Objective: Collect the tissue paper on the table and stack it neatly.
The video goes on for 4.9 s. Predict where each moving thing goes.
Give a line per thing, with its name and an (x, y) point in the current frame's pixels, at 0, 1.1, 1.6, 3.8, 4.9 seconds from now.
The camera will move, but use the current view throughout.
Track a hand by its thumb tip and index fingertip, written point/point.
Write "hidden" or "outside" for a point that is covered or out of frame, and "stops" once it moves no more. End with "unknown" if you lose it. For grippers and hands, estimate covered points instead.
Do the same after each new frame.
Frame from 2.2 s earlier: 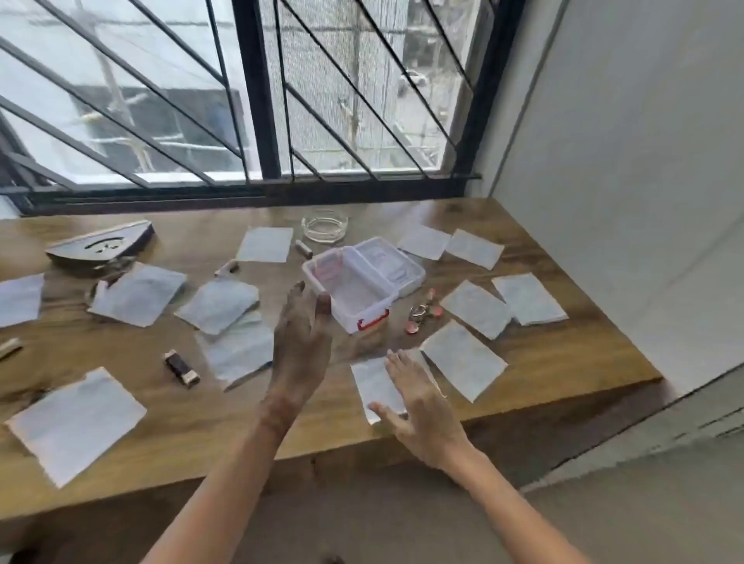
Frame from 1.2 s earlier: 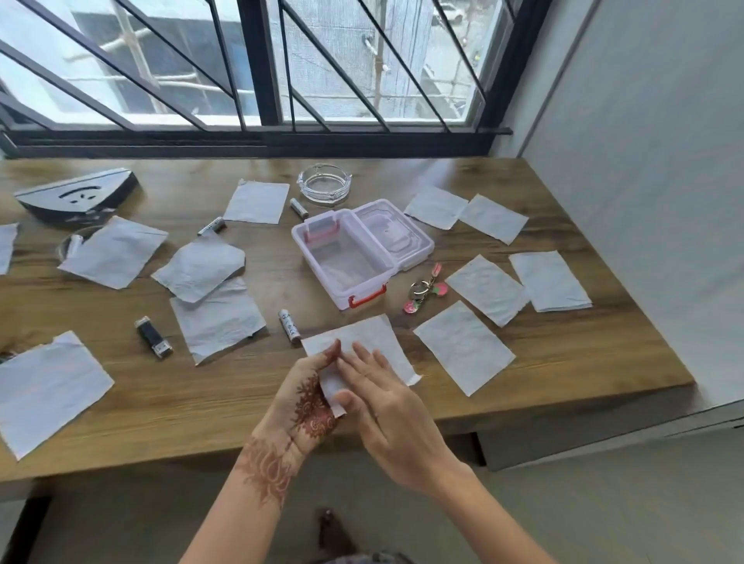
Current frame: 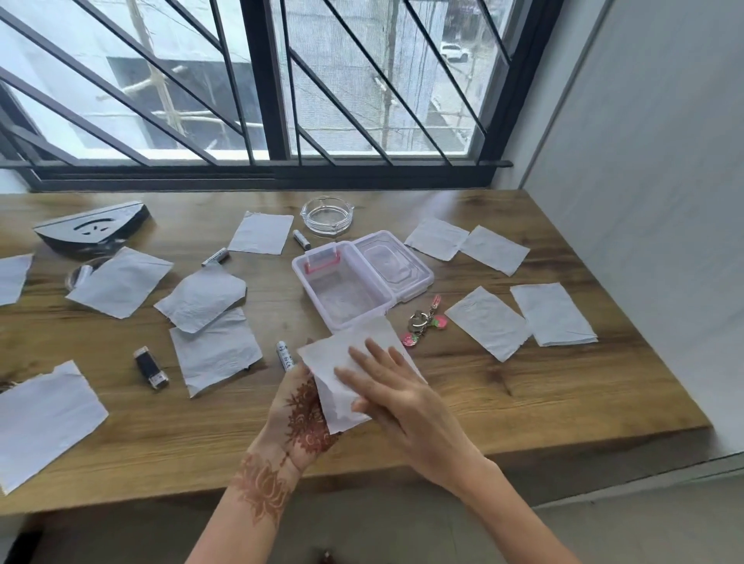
stack of white tissues: (352, 378) (376, 365) (390, 347) (422, 295) (418, 281)
white tissue sheet: (489, 322) (491, 313) (413, 297) hidden hidden
white tissue sheet: (553, 314) (553, 314) (553, 314) (421, 294) hidden
white tissue sheet: (495, 250) (495, 250) (495, 250) (495, 250) (479, 201)
left hand: (335, 358)/(370, 348) (365, 351)/(376, 349) (371, 319)/(399, 324) (416, 281)/(427, 287) (397, 264)/(412, 262)
right hand: (354, 392)/(342, 353) (473, 318)/(471, 321) (416, 320)/(413, 293) (443, 277)/(426, 263) (469, 231)/(464, 218)

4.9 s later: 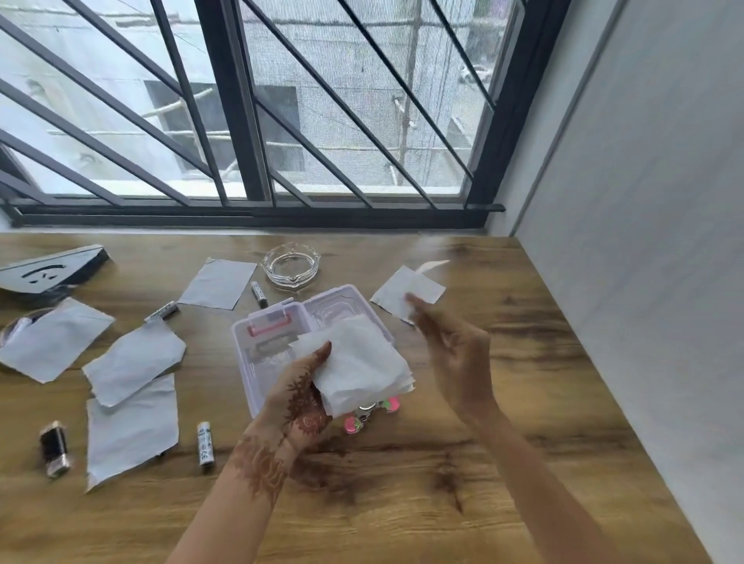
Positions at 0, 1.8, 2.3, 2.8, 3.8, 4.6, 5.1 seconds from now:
stack of white tissues: (358, 364) (311, 367) (193, 412) (30, 475) outside outside outside
white tissue sheet: (402, 294) (350, 302) (278, 397) hidden hidden hidden hidden
white tissue sheet: (133, 428) (133, 428) (133, 428) (174, 412) (122, 373) (9, 452) hidden
left hand: (334, 343)/(355, 340) (294, 352)/(315, 336) unknown
right hand: (412, 314)/(410, 296) (345, 325)/(340, 314) (253, 469)/(239, 441) (168, 434)/(142, 410) (103, 375)/(96, 393) outside (134, 399)/(134, 399)

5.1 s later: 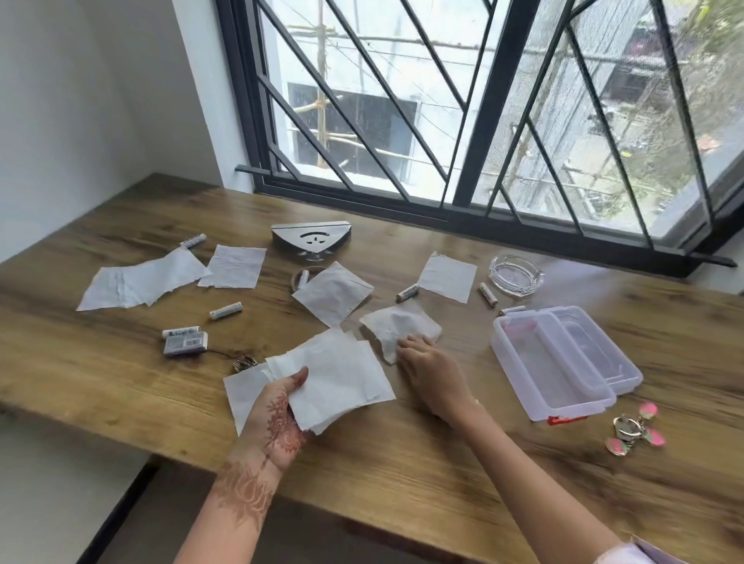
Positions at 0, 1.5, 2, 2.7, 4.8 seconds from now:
stack of white tissues: (335, 378) (352, 354) (357, 320) (377, 315) hidden
white tissue sheet: (448, 278) (448, 278) (445, 277) (382, 314) hidden
white tissue sheet: (334, 293) (334, 293) (334, 293) (334, 293) (280, 316)
left hand: (315, 366)/(318, 368) (334, 345)/(348, 340) (341, 308)/(354, 305) (342, 294)/(380, 301) unknown
right hand: (404, 361)/(400, 361) (434, 312)/(434, 305) (468, 303)/(463, 302) (351, 327)/(354, 330) (238, 332)/(236, 340)

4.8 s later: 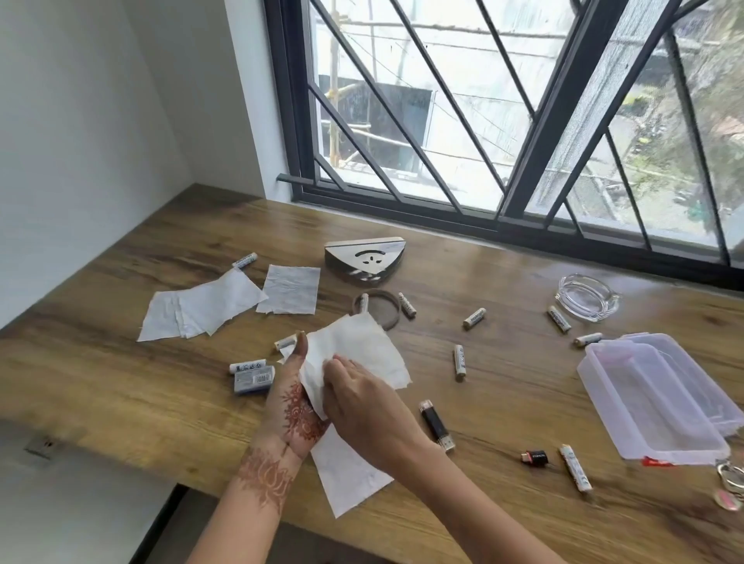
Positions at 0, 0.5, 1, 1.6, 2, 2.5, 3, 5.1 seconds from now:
stack of white tissues: hidden (284, 383) (260, 406) (243, 477) (216, 457) (183, 352) (181, 304) (130, 325)
white tissue sheet: (349, 469) (349, 469) (350, 447) (253, 433) (204, 474) hidden hidden hidden
white tissue sheet: (226, 299) (226, 299) (226, 299) (226, 299) (226, 299) (226, 299) (226, 299) (207, 255)
right hand: (326, 380)/(325, 389) (374, 395)/(380, 387) (371, 400)/(376, 407) (278, 448)/(263, 439) (226, 510)/(207, 490) (291, 291)/(302, 288) (305, 274)/(316, 277) (223, 258)/(227, 250)

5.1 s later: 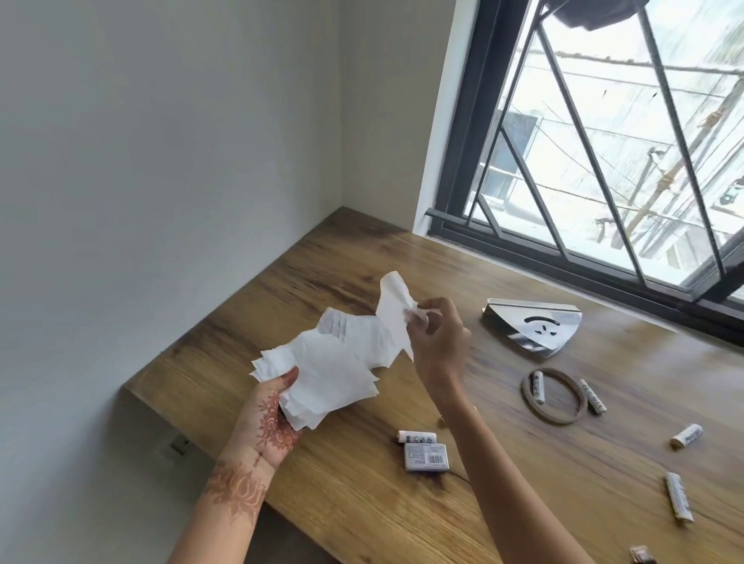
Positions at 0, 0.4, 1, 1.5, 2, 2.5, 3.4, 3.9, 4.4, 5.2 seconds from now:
stack of white tissues: (320, 374) (314, 374) (307, 375) (305, 374) (310, 366) (314, 358) (300, 369) (311, 366) (322, 362) (397, 359)
white tissue sheet: (367, 338) (367, 338) (367, 338) (377, 334) (328, 327) (323, 356) hidden hidden hidden hidden
white tissue sheet: (334, 326) (334, 326) (334, 326) (334, 326) (334, 326) (334, 326) (373, 327) (326, 353) hidden hidden

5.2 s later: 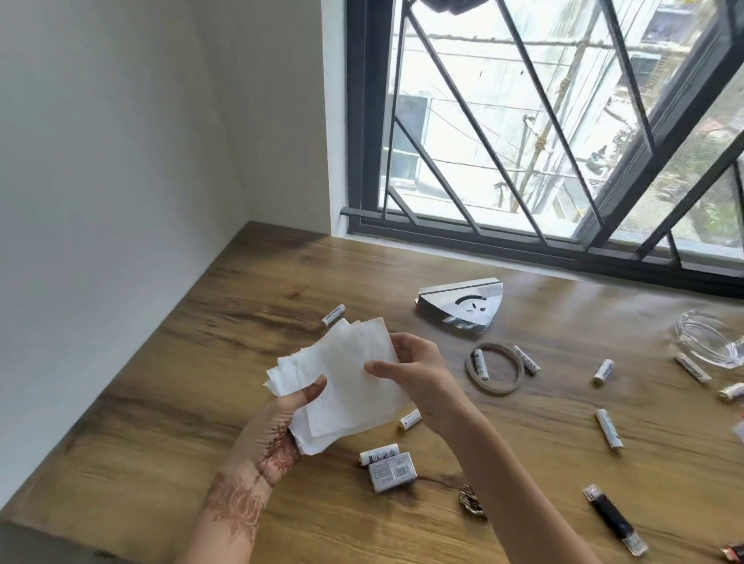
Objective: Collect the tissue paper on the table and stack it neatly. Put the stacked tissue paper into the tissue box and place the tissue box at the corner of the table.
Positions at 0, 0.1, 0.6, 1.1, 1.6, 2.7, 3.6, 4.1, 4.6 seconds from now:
stack of white tissues: (339, 383) (351, 381) (377, 370) (393, 377) (405, 389) (473, 449) (628, 458) (623, 484) (617, 510)
triangular steel tissue holder: (462, 306) (462, 306) (462, 306) (490, 303) (523, 299) (566, 516) stops
left hand: (333, 382)/(338, 363) (350, 389)/(354, 373) (369, 379)/(372, 376) (382, 379)/(382, 373) (400, 393)/(394, 379) (465, 458)/(472, 452) (566, 458)/(550, 412) unknown
right hand: (361, 367)/(370, 342) (369, 369)/(380, 346) (491, 328)/(476, 293) unknown

